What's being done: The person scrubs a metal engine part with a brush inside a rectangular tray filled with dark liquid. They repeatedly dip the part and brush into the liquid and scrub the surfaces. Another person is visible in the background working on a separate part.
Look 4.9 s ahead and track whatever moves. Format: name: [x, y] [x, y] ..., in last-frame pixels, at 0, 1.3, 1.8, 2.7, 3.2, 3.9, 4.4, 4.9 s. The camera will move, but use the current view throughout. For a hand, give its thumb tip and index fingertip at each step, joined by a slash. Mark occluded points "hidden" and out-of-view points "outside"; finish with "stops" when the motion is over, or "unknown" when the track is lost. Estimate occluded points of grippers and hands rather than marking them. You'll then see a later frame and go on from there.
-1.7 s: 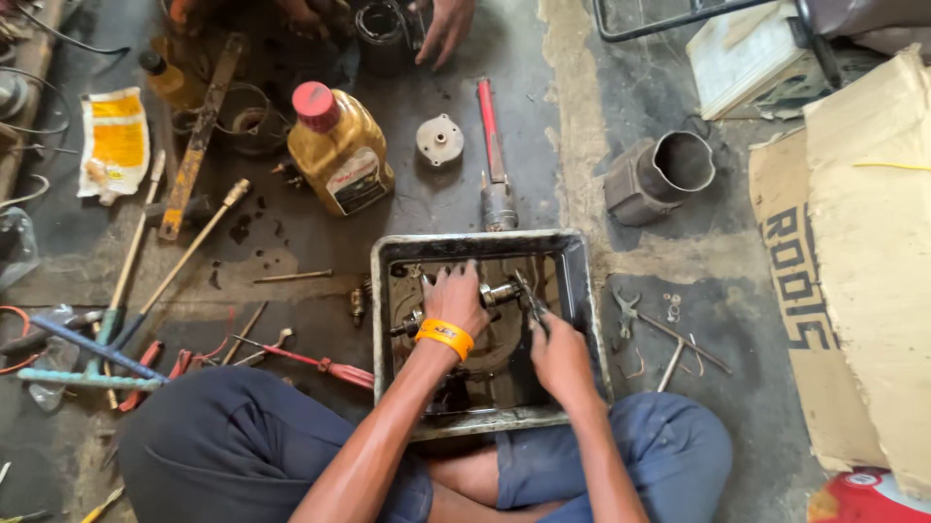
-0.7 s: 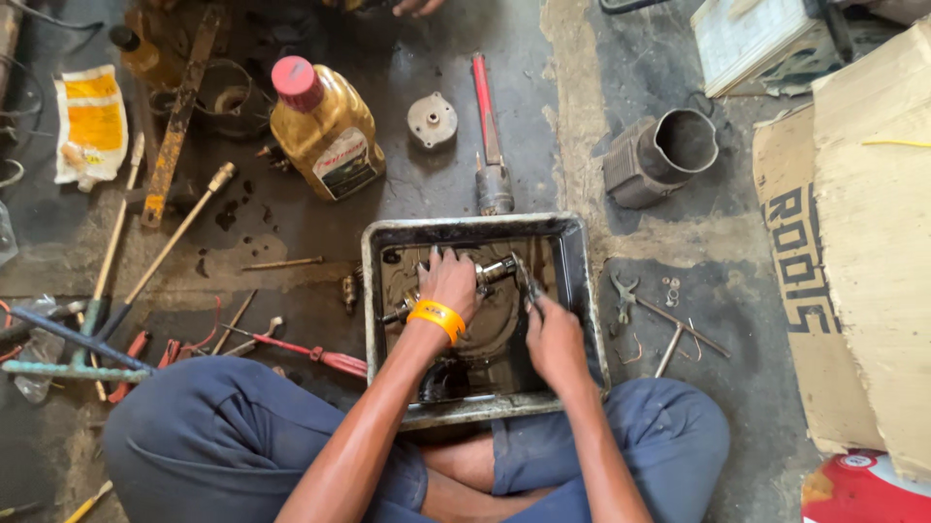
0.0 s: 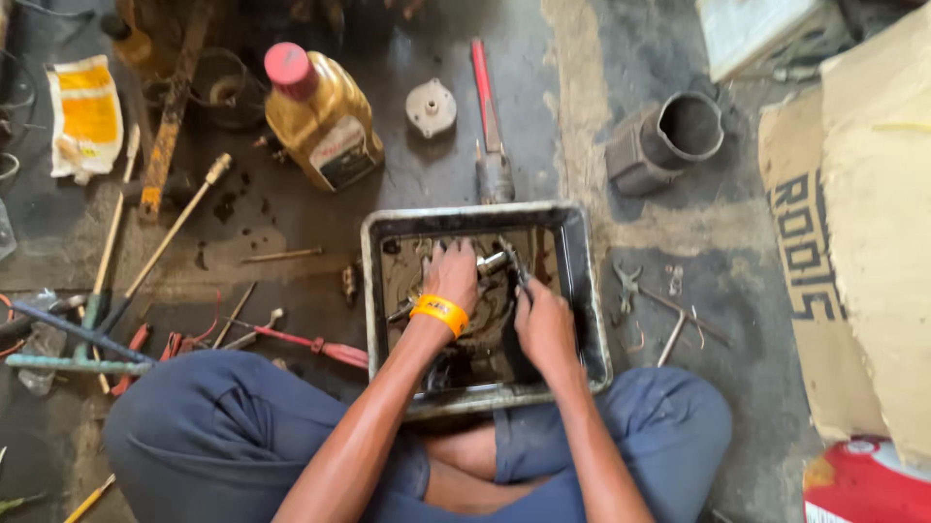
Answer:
small dark scrubbing brush: [519, 273] [512, 311] [514, 299] [517, 282] [520, 271] [515, 323] [499, 287] [496, 289]
left hand: [469, 285]/[466, 258] [466, 280]/[458, 236] [473, 291]/[465, 259] [472, 276]/[461, 254] [465, 269]/[461, 260] [450, 289]/[445, 266] [463, 293]/[454, 277] [465, 290]/[459, 274]
right hand: [520, 302]/[519, 298] [518, 326]/[524, 318] [518, 304]/[520, 296] [518, 297]/[519, 290] [518, 298]/[520, 294] [521, 337]/[524, 334] [505, 304]/[508, 296] [498, 301]/[502, 294]

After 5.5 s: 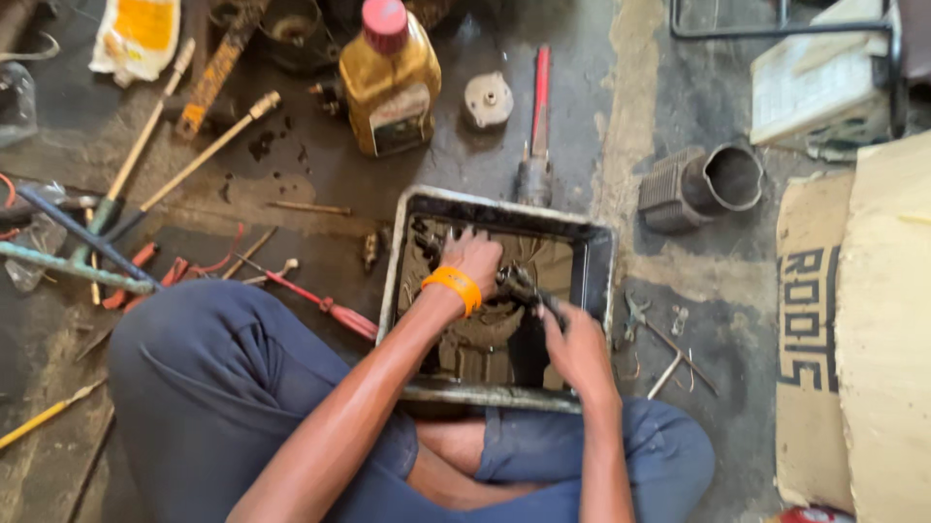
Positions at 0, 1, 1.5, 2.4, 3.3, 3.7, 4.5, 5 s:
left hand: [484, 277]/[485, 264] [492, 292]/[489, 265] [489, 297]/[487, 277] [484, 290]/[487, 271] [490, 276]/[492, 273] [489, 291]/[488, 274] [471, 280]/[473, 266] [473, 291]/[477, 267]
right hand: [542, 310]/[543, 302] [554, 312]/[556, 302] [549, 319]/[550, 322] [547, 324]/[545, 325] [548, 321]/[546, 320] [542, 327]/[542, 328] [552, 322]/[552, 320] [544, 318]/[544, 313]

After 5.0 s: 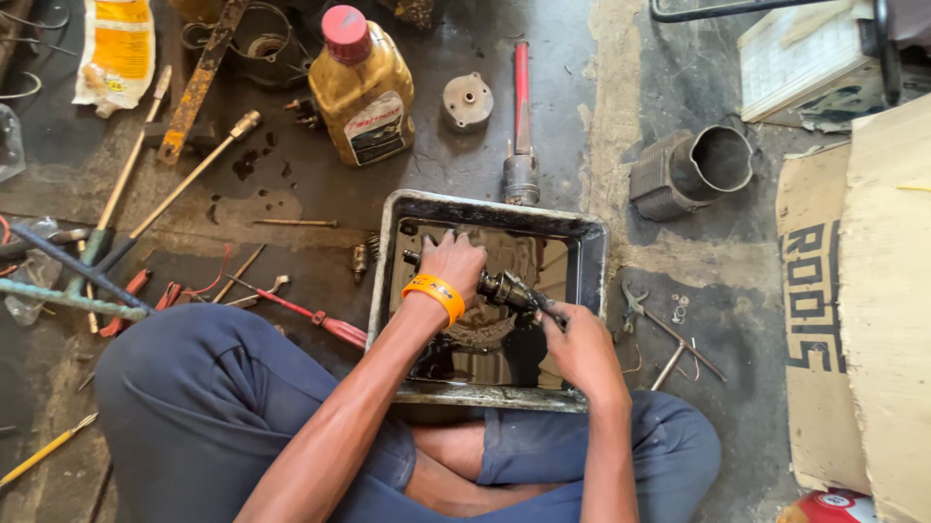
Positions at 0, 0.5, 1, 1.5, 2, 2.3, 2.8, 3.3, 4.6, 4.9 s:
metal engine crankshaft: [468, 279] [466, 263] [475, 270] [471, 269] [474, 277] [479, 272] [474, 264] [470, 260] [477, 276] [479, 276]
small dark scrubbing brush: [541, 302] [525, 323] [531, 329] [503, 282] [519, 307] [522, 304] [517, 287] [528, 324] [519, 292] [527, 301]
left hand: [467, 288]/[470, 263] [466, 273]/[467, 232] [470, 269]/[469, 255] [479, 279]/[480, 243] [480, 284]/[478, 244] [479, 281]/[476, 253] [483, 276]/[472, 255] [474, 261]/[471, 248] [486, 286]/[478, 267] [482, 284]/[478, 267]
right hand: [538, 312]/[539, 306] [537, 337]/[539, 325] [542, 346]/[539, 335] [516, 325]/[518, 315] [522, 316]/[522, 307] [525, 320]/[527, 308] [525, 317]/[527, 305] [531, 341]/[530, 334] [524, 311]/[524, 304] [537, 316]/[538, 318]

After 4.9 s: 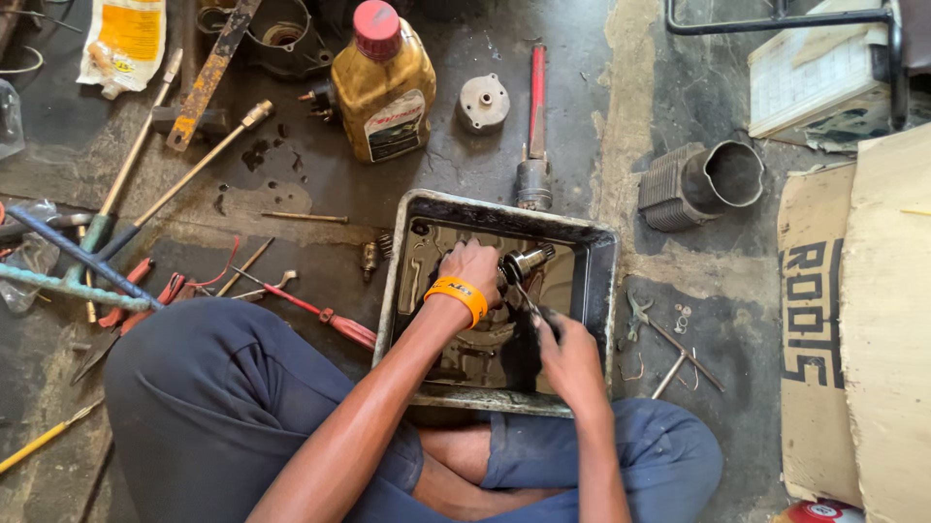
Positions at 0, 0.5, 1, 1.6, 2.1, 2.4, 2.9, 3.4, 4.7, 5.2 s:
small dark scrubbing brush: [531, 305] [531, 299] [518, 288] [528, 284] [539, 300] [538, 297] [547, 310] [560, 311] [530, 295] [538, 298]
left hand: [486, 287]/[482, 270] [489, 286]/[483, 269] [485, 287]/[484, 275] [487, 289]/[484, 275] [487, 283]/[483, 270] [482, 279]/[482, 272] [484, 278]/[482, 261] [487, 282]/[497, 239] [475, 268]/[479, 230] [486, 284]/[482, 255]
right hand: [540, 321]/[541, 322] [538, 320]/[542, 316] [524, 319]/[531, 313] [538, 317]/[538, 307] [539, 317]/[538, 312] [548, 318]/[548, 309] [560, 327]/[562, 322] [561, 332]/[561, 326] [534, 308]/[537, 301] [537, 307]/[540, 300]

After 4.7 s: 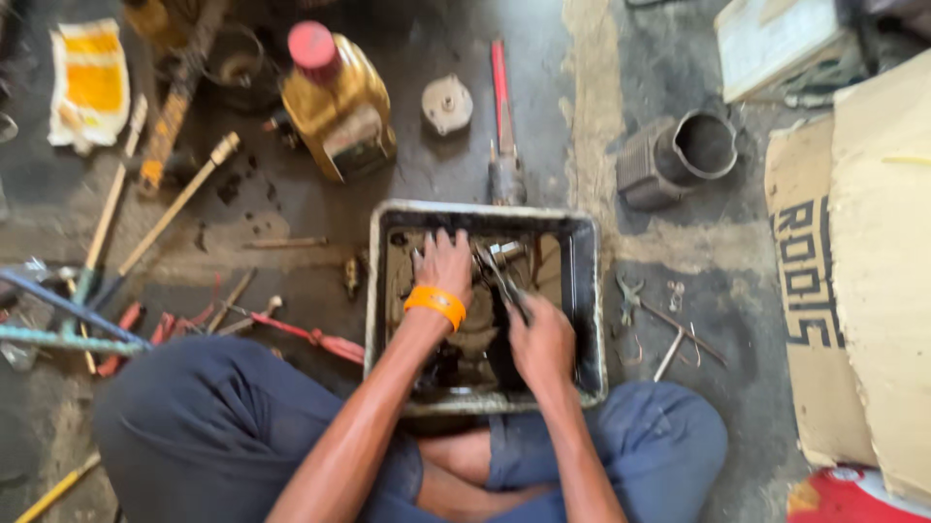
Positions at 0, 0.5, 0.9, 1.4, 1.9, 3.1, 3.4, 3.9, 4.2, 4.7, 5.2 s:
metal engine crankshaft: [457, 272] [464, 276] [462, 277] [462, 278] [458, 270] [458, 286] [459, 282] [467, 279] [468, 278] [482, 284] [501, 272]
small dark scrubbing brush: [511, 291] [519, 292] [520, 295] [520, 298] [502, 281] [514, 301] [510, 304] [510, 330] [516, 334] stops
left hand: [458, 270]/[457, 231] [470, 284]/[463, 256] [473, 287]/[455, 247] [479, 293]/[464, 266] [471, 287]/[456, 241] [466, 280]/[452, 267] [467, 291]/[464, 260] [468, 289]/[471, 259] [486, 289]/[474, 256] [493, 292]/[493, 268] [520, 293]/[514, 251]
right hand: [515, 303]/[518, 296] [519, 302]/[522, 294] [521, 308]/[527, 299] [524, 313]/[529, 301] [508, 298]/[513, 287] [519, 315]/[525, 304] [513, 316]/[516, 307] [518, 343]/[524, 331] stops

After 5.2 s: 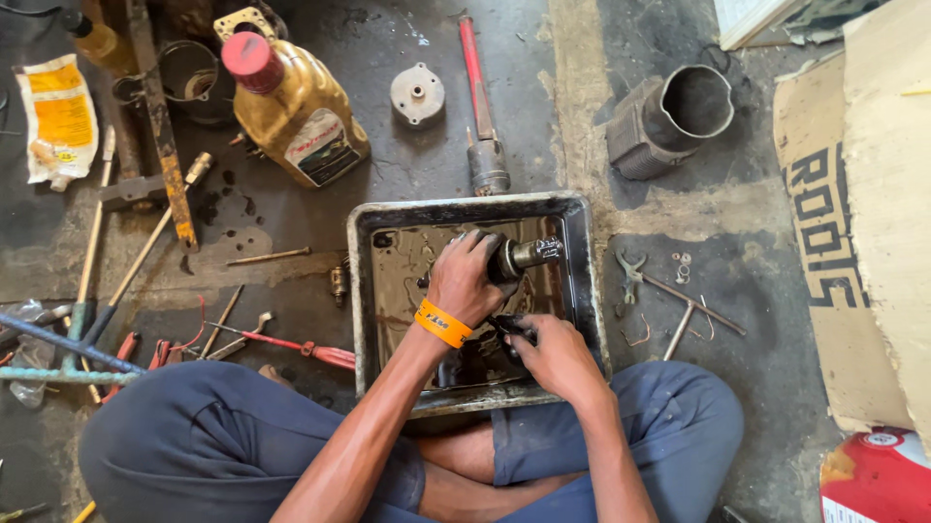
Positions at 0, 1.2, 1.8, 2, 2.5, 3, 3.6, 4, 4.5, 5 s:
metal engine crankshaft: [487, 263] [477, 282] [475, 284] [475, 283] [470, 284] [475, 286] [470, 276] [461, 274] [469, 281] [470, 284]
small dark scrubbing brush: [514, 327] [511, 330] [534, 306] [524, 298] [531, 305] [531, 299] [524, 332] [548, 306] [512, 288] [525, 305]
left hand: [510, 282]/[498, 240] [475, 295]/[475, 269] [477, 298]/[475, 263] [479, 295]/[481, 257] [468, 294]/[468, 248] [482, 302]/[475, 252] [466, 283]/[462, 259] [463, 281]/[460, 260] [464, 287]/[463, 276] [471, 272]/[461, 258]
right hand: [512, 338]/[518, 325] [514, 342]/[523, 325] [540, 320]/[539, 312] [527, 317]/[527, 312] [539, 319]/[540, 312] [535, 316]/[537, 309] [542, 342]/[544, 332] [560, 325]/[559, 319] [528, 319]/[536, 307] [530, 306]/[530, 299]

